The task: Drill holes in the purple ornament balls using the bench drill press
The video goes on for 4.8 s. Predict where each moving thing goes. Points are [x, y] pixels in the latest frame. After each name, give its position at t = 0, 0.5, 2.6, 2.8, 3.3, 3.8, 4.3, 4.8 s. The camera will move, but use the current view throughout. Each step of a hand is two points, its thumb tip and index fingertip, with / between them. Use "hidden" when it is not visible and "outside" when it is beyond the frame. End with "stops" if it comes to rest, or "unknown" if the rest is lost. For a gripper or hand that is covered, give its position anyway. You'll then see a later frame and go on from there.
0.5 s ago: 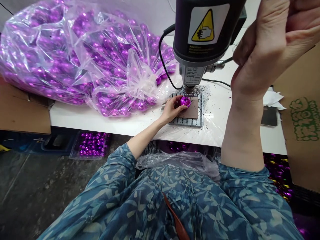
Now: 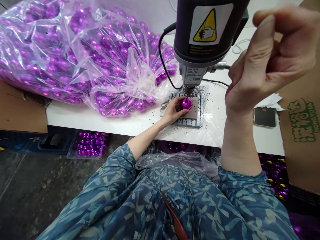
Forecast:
shiny purple ornament ball: hidden hidden [158, 74] [158, 83] [173, 103] [174, 103] [183, 102] [187, 103]
left hand: [189, 110]/[185, 98] [189, 110]/[185, 98] [165, 81]/[167, 79] [163, 86]/[162, 78] [167, 97]/[174, 99] [174, 100]/[174, 97] [184, 100]/[181, 97] [190, 107]/[186, 98]
right hand: [278, 15]/[242, 19] [256, 63]/[234, 55] unknown

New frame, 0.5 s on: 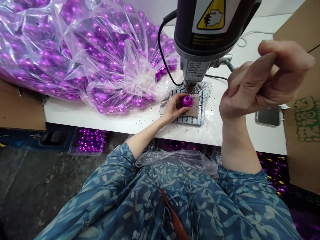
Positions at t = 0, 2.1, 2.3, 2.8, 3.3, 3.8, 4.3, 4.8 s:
shiny purple ornament ball: hidden [158, 70] [158, 79] [173, 100] [174, 100] [183, 100] [188, 101] [187, 100]
metal drill press feed lever: [230, 67] hidden hidden hidden [235, 56] [235, 57] [234, 58] [232, 62]
left hand: [189, 108]/[186, 96] [165, 77]/[168, 74] [162, 82]/[162, 73] [167, 94]/[174, 96] [174, 97]/[174, 94] [185, 97]/[182, 94] [190, 105]/[187, 95] [188, 105]/[187, 94]

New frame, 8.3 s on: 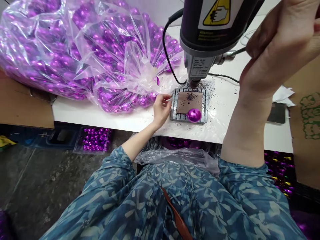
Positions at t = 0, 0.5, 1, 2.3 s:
shiny purple ornament ball: [194, 115] [212, 129] [176, 107] [187, 96]
left hand: [174, 103]/[171, 100] [207, 137]/[218, 133] [173, 102]/[171, 99] [188, 98]/[184, 92]

